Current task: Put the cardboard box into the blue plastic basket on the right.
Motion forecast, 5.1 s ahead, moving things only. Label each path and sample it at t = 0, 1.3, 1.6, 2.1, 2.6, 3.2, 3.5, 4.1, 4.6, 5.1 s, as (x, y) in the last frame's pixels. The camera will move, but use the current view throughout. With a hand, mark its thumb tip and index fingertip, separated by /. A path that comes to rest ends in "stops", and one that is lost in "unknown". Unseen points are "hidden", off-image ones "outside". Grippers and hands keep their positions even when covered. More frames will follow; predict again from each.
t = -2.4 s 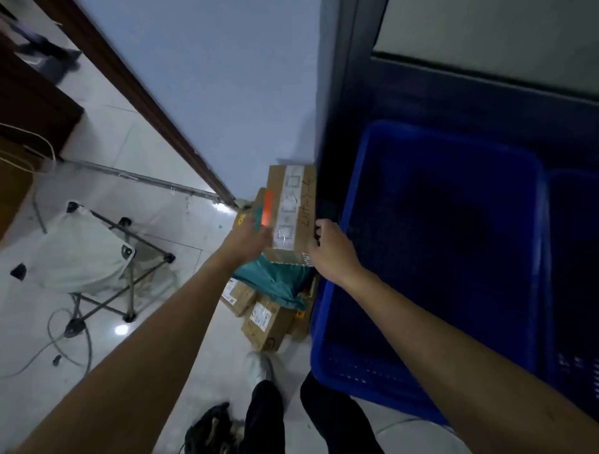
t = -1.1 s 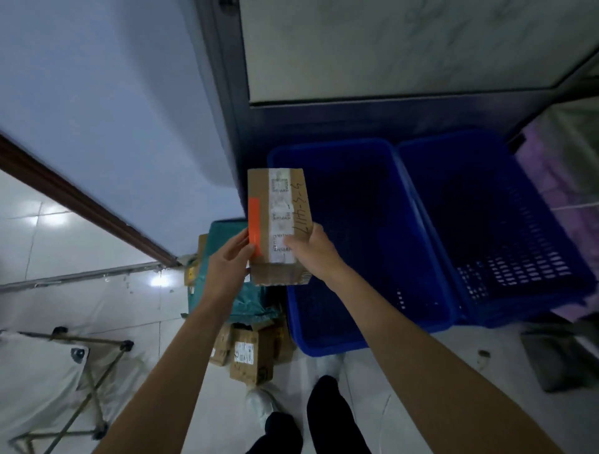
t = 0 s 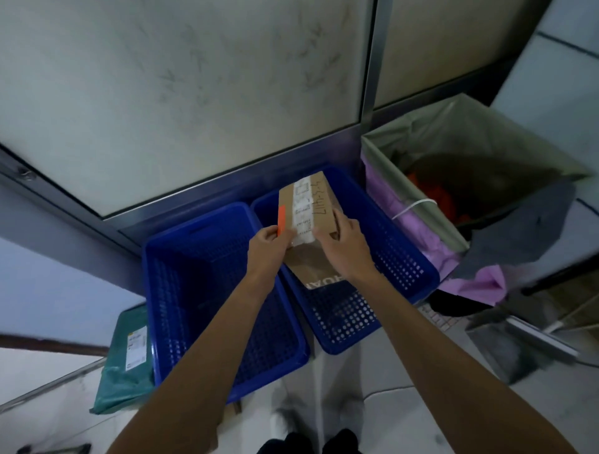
small ZHUAN cardboard box: (311, 229) (317, 220) (325, 230) (316, 237) (304, 234) (300, 238) (301, 242) (297, 231) stops
left hand: (294, 228)/(284, 228) (312, 222)/(304, 234) (321, 233)/(316, 245) (314, 247)/(316, 249) (306, 251)/(302, 243) (298, 248)/(293, 242) (303, 255)/(302, 257) (298, 252)/(299, 258) (289, 246)/(287, 252) (288, 231)/(295, 245)
right hand: (312, 226)/(331, 207) (334, 213)/(344, 207) (341, 221)/(342, 219) (331, 232)/(329, 224) (321, 234)/(320, 227) (316, 241)/(314, 230) (315, 252)/(316, 246) (319, 241)/(328, 230) (310, 239)/(314, 227) (313, 230)/(317, 219)

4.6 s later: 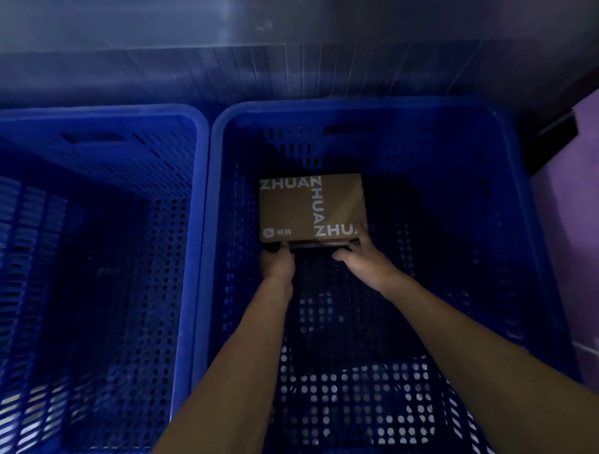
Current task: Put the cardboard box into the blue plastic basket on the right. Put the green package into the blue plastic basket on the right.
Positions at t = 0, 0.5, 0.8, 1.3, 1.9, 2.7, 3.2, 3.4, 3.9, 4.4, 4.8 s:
left hand: (286, 240)/(281, 245) (285, 228)/(293, 254) (293, 254)/(299, 285) unknown
right hand: (333, 252)/(354, 222) (347, 255)/(369, 222) (366, 283)/(384, 223) unknown

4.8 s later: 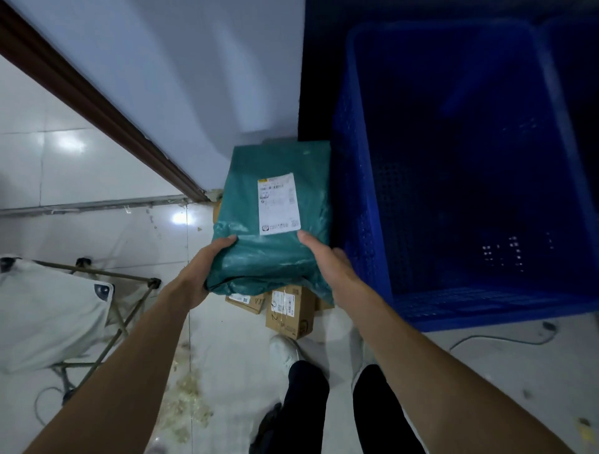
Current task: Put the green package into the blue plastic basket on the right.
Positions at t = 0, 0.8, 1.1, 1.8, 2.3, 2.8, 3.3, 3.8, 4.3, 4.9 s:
green plastic package: (274, 217) outside outside outside outside outside outside (586, 183) (567, 186) (549, 190)
left hand: (240, 240)/(240, 248) outside outside outside outside outside outside/(581, 241) (573, 212)/(539, 229) (562, 216)/(557, 221) (554, 212)/(527, 227)
right hand: (298, 232)/(314, 248) outside outside outside outside outside outside outside (598, 208)/(583, 193) (587, 205)/(578, 207)

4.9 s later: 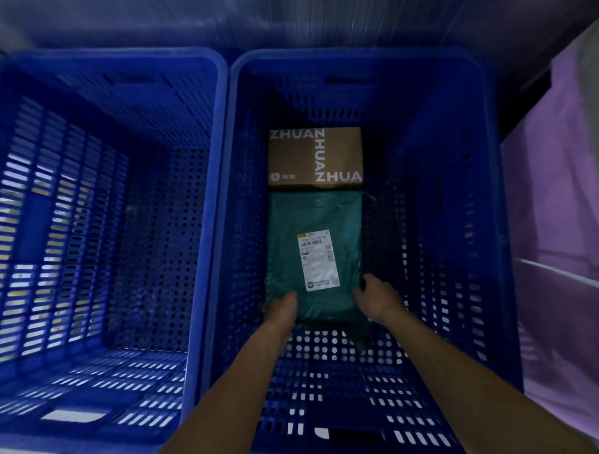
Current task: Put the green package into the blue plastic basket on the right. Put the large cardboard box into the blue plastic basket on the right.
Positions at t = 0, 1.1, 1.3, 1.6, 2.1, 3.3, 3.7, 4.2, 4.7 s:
green plastic package: (314, 260) (335, 285) (332, 283) (337, 283) (336, 287) (334, 335) (327, 339) stops
left hand: (295, 291)/(285, 301) (388, 352)/(374, 349) (356, 332)/(352, 333) (310, 273)/(298, 245) (305, 274)/(306, 228) (277, 353)/(281, 286) (216, 403)/(229, 296) outside outside
right hand: (355, 286)/(358, 286) (354, 261)/(356, 237) (348, 258)/(359, 234) (371, 264)/(394, 242) (383, 269)/(387, 247) (371, 341)/(395, 301) outside/(465, 391) outside/(262, 446) outside

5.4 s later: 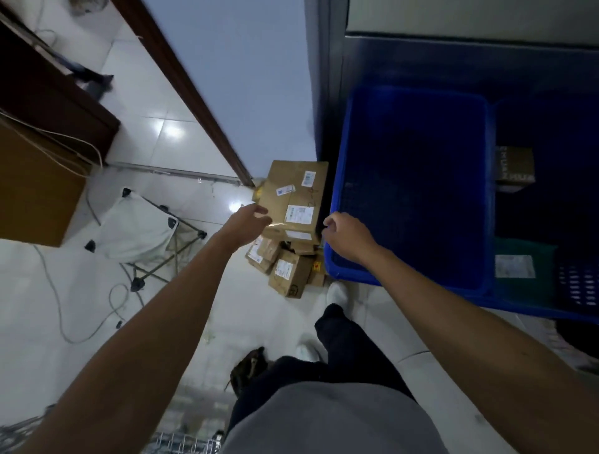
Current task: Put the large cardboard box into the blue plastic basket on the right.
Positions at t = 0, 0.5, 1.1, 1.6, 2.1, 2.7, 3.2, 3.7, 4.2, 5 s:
large cardboard box marked 2-4: (293, 200) (293, 200) (289, 194) (289, 195) (263, 190) (260, 130) (463, 161) outside outside outside
left hand: (269, 219)/(267, 215) (242, 201)/(243, 204) (264, 207)/(256, 216) (259, 208)/(260, 213) (226, 191)/(231, 201) (203, 127)/(212, 134) (366, 133)/(364, 141) outside/(580, 196) outside outside
right hand: (325, 226)/(326, 225) (288, 210)/(294, 212) (305, 211)/(322, 214) (310, 213)/(318, 218) (294, 203)/(294, 209) (298, 142)/(308, 149) (565, 212)/(544, 206) outside outside outside

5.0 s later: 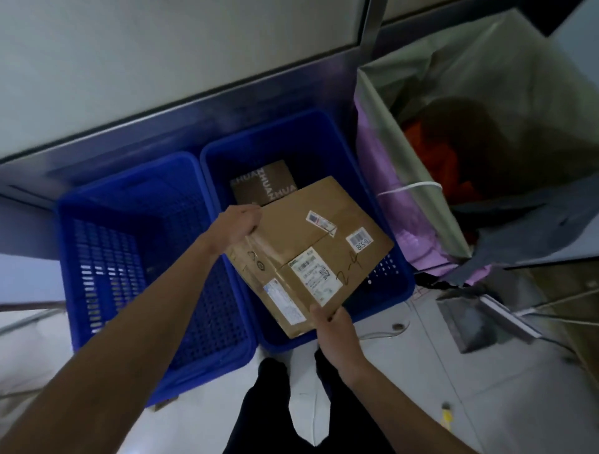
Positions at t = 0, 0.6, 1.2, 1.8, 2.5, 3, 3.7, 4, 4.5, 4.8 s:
large cardboard box marked 2-4: (309, 253) (312, 267) (309, 269) (312, 270) (309, 270) (310, 273) stops
left hand: (258, 218)/(263, 227) (279, 235)/(279, 217) (274, 252)/(264, 224) (283, 277)/(260, 276) (285, 298)/(252, 285) (283, 298)/(275, 301) (285, 285)/(270, 281) (248, 303)/(234, 304) (139, 418)/(129, 409) outside
right hand: (314, 305)/(318, 309) (292, 313)/(293, 315) (340, 272)/(346, 272) (349, 256)/(369, 253) (350, 268)/(365, 268) (350, 276)/(363, 275) (348, 286)/(355, 283) (323, 284)/(327, 279) (238, 356)/(260, 363) outside

